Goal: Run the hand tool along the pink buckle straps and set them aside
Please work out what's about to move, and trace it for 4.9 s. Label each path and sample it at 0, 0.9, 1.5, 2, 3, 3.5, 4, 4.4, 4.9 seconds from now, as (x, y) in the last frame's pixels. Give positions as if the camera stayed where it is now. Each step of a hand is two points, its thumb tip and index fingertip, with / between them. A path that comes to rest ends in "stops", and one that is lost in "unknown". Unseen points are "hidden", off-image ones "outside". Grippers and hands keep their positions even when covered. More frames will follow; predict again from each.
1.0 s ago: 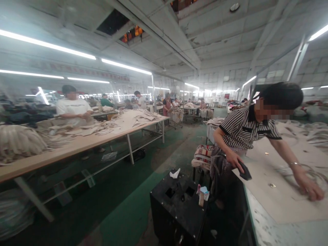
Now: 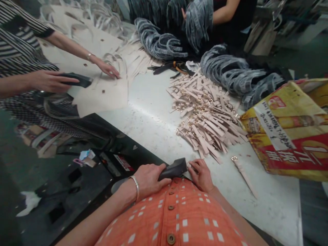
black vacuum nozzle with hose: (173, 169) (181, 171) (184, 168) (184, 167) (172, 158) (175, 156) (168, 152) stops
pink buckle strap: (189, 169) (192, 166) (193, 166) (193, 165) (189, 166) (188, 166) (237, 168) (243, 174) (244, 175)
left hand: (170, 179)/(164, 173) (179, 183)/(171, 175) (183, 178)/(174, 172) (184, 178)/(175, 170) (169, 164)/(162, 163) (172, 162)/(165, 162) (164, 159)/(158, 157) (163, 160)/(158, 159) (162, 162)/(157, 161)
right hand: (191, 169)/(188, 164) (194, 168)/(191, 163) (195, 168)/(191, 162) (196, 167)/(191, 162) (192, 169)/(191, 163) (191, 169)/(190, 164) (237, 171)/(240, 167) (237, 160)/(240, 155) (197, 135)/(199, 131)

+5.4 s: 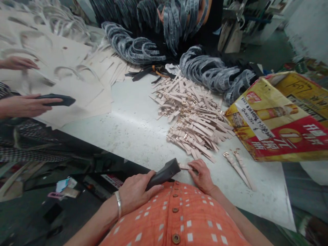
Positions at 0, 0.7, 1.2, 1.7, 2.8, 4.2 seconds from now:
black vacuum nozzle with hose: (165, 174) (175, 169) (174, 171) (175, 166) (174, 175) (175, 176)
pink buckle strap: (187, 167) (192, 168) (191, 169) (189, 168) (192, 173) (192, 173)
left hand: (161, 186)/(156, 182) (176, 178)/(166, 175) (174, 181)/(164, 177) (173, 175)/(164, 173) (172, 184)/(164, 180) (172, 186)/(164, 181)
right hand: (190, 171)/(188, 166) (193, 172)/(190, 161) (193, 172)/(190, 161) (191, 172)/(189, 165) (193, 175)/(191, 170) (197, 173)/(195, 169)

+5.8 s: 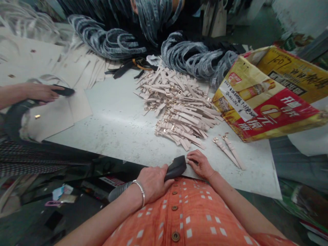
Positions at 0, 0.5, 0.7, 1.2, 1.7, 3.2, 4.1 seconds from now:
black vacuum nozzle with hose: (175, 168) (179, 166) (175, 160) (178, 166) (166, 163) (153, 164) (153, 168)
pink buckle strap: (189, 161) (191, 159) (188, 160) (190, 160) (185, 161) (219, 147) (233, 148)
left hand: (174, 180)/(166, 173) (178, 177)/(169, 172) (173, 171)/(164, 169) (175, 178)/(168, 172) (163, 174)/(155, 172) (149, 176)/(146, 173) (148, 181)/(145, 178)
right hand: (189, 161)/(186, 160) (191, 160)/(187, 159) (191, 160)/(187, 159) (191, 160)/(187, 158) (190, 161)/(187, 159) (211, 145)/(211, 140) (182, 162)/(180, 156)

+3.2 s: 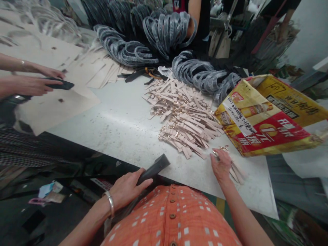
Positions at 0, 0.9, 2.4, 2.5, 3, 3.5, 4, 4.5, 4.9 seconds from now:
black vacuum nozzle with hose: (155, 168) (154, 172) (167, 168) (166, 168) (166, 167) (169, 168) (170, 168) (168, 168) (175, 168)
pink buckle strap: (219, 158) (233, 162) stops
pink buckle strap: hidden (182, 166) (187, 165) (186, 163) (184, 167) (186, 167) (187, 167) (186, 166) (191, 168)
left hand: (151, 179)/(146, 177) (150, 184)/(145, 182) (163, 176)/(156, 173) (163, 176)/(156, 173) (162, 176)/(155, 173) (165, 176)/(158, 173) (167, 176)/(159, 173) (165, 177)/(158, 175) (173, 178)/(165, 174)
right hand: (211, 155)/(213, 150) (183, 170)/(181, 163) (182, 166)/(182, 168) (180, 165)/(181, 169) (184, 170)/(183, 166) (186, 169)/(183, 165) (186, 169)/(184, 165) (190, 169)/(187, 165) (189, 169)/(187, 165)

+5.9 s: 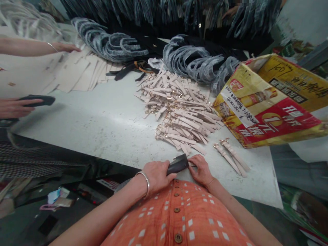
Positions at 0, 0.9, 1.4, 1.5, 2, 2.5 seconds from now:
black vacuum nozzle with hose: (177, 165) (163, 166) (170, 174) (174, 171) (165, 165) (157, 166)
pink buckle strap: (192, 164) (186, 164) (186, 168) (189, 167) (207, 156) (225, 154)
left hand: (175, 175)/(166, 171) (160, 175)/(154, 175) (168, 184)/(160, 180) (171, 182)/(163, 177) (161, 176)/(155, 175) (152, 178)/(148, 176)
right hand: (189, 166)/(187, 161) (188, 166)/(187, 164) (188, 168)/(186, 169) (189, 167)/(186, 167) (207, 158)/(207, 155) (228, 153)/(230, 151)

